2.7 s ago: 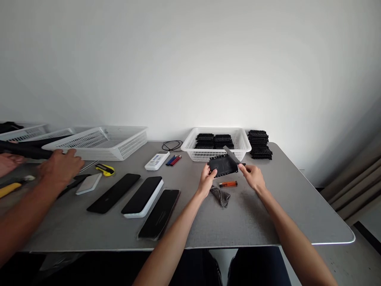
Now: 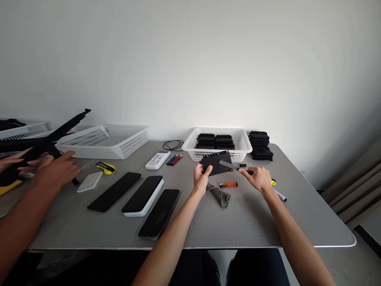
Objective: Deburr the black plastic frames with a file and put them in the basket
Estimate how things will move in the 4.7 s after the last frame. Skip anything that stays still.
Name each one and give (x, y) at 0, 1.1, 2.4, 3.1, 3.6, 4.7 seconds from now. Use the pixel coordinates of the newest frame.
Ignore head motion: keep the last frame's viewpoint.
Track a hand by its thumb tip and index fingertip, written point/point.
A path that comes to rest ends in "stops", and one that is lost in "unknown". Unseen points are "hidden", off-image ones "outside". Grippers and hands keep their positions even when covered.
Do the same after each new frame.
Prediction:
black plastic frame: (216, 164) (230, 164) (218, 174) (216, 174) (216, 174) (225, 180)
metal file with black and yellow handle: (245, 172) (240, 167) (239, 175) (238, 176) (241, 176) (233, 173)
left hand: (213, 165)/(209, 160) (231, 182)/(232, 177) (216, 175)/(206, 171) (215, 174)/(202, 171) (215, 174)/(202, 171) (225, 180)/(219, 179)
right hand: (240, 170)/(251, 179) (230, 174)/(230, 166) (236, 173)/(244, 182) (236, 175)/(246, 184) (236, 175)/(247, 184) (227, 182)/(239, 182)

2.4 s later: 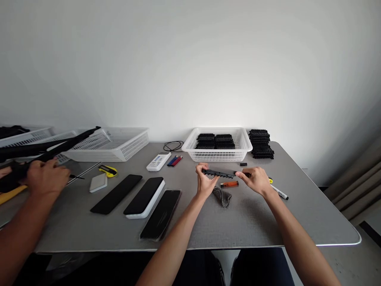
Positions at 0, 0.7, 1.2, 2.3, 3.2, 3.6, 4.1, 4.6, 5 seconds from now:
black plastic frame: (218, 174) (216, 174) (216, 174) (225, 180) (229, 166) (221, 169) stops
metal file with black and yellow handle: (239, 175) (238, 176) (241, 175) (233, 172) (248, 167) (242, 165) (244, 174) (246, 174) (248, 175)
left hand: (216, 175)/(205, 171) (215, 174)/(202, 172) (215, 174)/(202, 171) (225, 180)/(219, 179) (225, 174)/(212, 156) (219, 171)/(212, 164) (219, 173)/(217, 169) stops
right hand: (236, 172)/(245, 182) (236, 175)/(246, 183) (236, 174)/(247, 183) (227, 182)/(239, 182) (240, 167)/(241, 166) (239, 168)/(241, 172) (237, 172)/(249, 180) (239, 171)/(250, 180) (241, 171)/(253, 181)

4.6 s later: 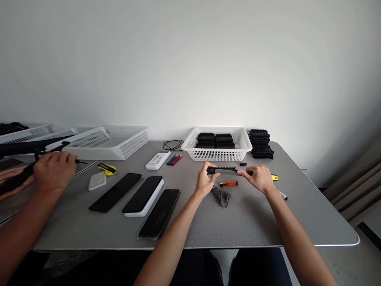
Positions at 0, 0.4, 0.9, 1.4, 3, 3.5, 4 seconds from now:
black plastic frame: (221, 169) (220, 170) (221, 170) (221, 170) (212, 170) stops
metal file with black and yellow handle: (245, 174) (247, 175) (248, 175) (250, 168) (258, 163) (261, 162) (265, 160)
left hand: (218, 172)/(214, 169) (218, 173)/(214, 169) (219, 173)/(214, 169) (219, 172)/(214, 168) (203, 165)/(215, 162) (204, 163)/(220, 160) (206, 164)/(221, 161)
right hand: (238, 171)/(249, 180) (240, 171)/(252, 181) (241, 170)/(255, 180) (248, 165)/(260, 176) (252, 160)/(247, 160) (259, 161)/(257, 162) (261, 157)/(258, 162)

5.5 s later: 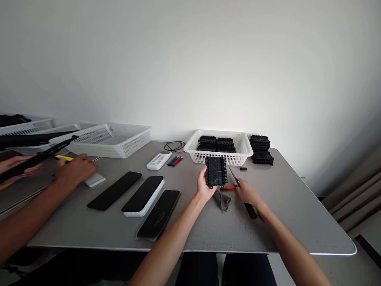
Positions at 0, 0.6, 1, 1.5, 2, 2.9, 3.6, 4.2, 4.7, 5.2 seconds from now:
black plastic frame: (215, 172) (217, 172) (217, 172) (216, 172) (216, 172) (213, 170) (220, 176) (216, 173) (222, 178) (217, 175)
metal file with black and yellow handle: (241, 191) (239, 192) (240, 194) (239, 192) (245, 198) stops
gray folded sandpaper: (223, 200) (223, 200) (223, 200) (223, 200) (223, 200) (220, 194) (239, 166) (225, 177) (229, 168) (225, 177)
right hand: (238, 188)/(234, 181) (237, 191)/(232, 185) (237, 190)/(232, 183) (236, 183)/(237, 181) (250, 185)/(254, 185) (220, 195)/(216, 191) (241, 173)/(239, 160) (230, 184)/(225, 173) (237, 179)/(232, 164) (232, 185)/(224, 174)

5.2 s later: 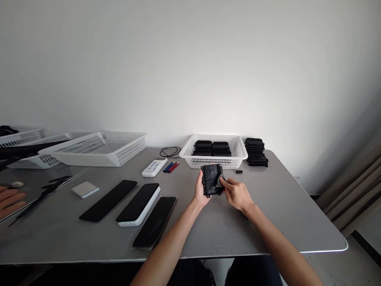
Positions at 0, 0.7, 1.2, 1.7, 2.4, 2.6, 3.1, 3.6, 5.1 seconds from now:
black plastic frame: (213, 180) (211, 174) (218, 176) (221, 178) (219, 176) (223, 172) (221, 167) (222, 169) (221, 172)
gray folded sandpaper: (221, 182) (223, 175) (227, 168) (232, 165) (241, 165) (232, 157) (229, 168) (231, 162) (230, 164)
left hand: (203, 171)/(215, 168) (200, 165)/(213, 163) (207, 165)/(220, 164) (209, 167)/(222, 167) (208, 163)/(220, 164) (212, 159)/(226, 160) (210, 155)/(225, 158) (209, 155)/(223, 154) (210, 159)/(224, 159)
right hand: (227, 189)/(219, 178) (232, 187)/(221, 174) (238, 184)/(228, 164) (242, 183)/(235, 161) (250, 181)/(241, 159) (244, 174)/(234, 151) (243, 181)/(230, 166) (244, 176)/(231, 159) (236, 178)/(224, 167)

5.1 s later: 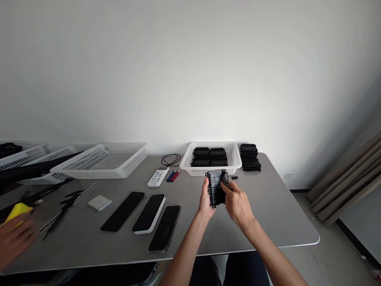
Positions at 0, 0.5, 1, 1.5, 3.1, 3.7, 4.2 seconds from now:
black plastic frame: (217, 188) (218, 189) (217, 185) (217, 187) (215, 186) (214, 188) (212, 181)
gray folded sandpaper: (224, 180) (221, 175) (221, 197) (220, 183) (218, 198) (216, 176) (208, 196)
right hand: (229, 193)/(220, 183) (231, 189)/(224, 171) (230, 199)/(222, 195) (229, 193)/(221, 179) (225, 201)/(217, 195) (226, 188)/(217, 174) (216, 206)/(208, 197)

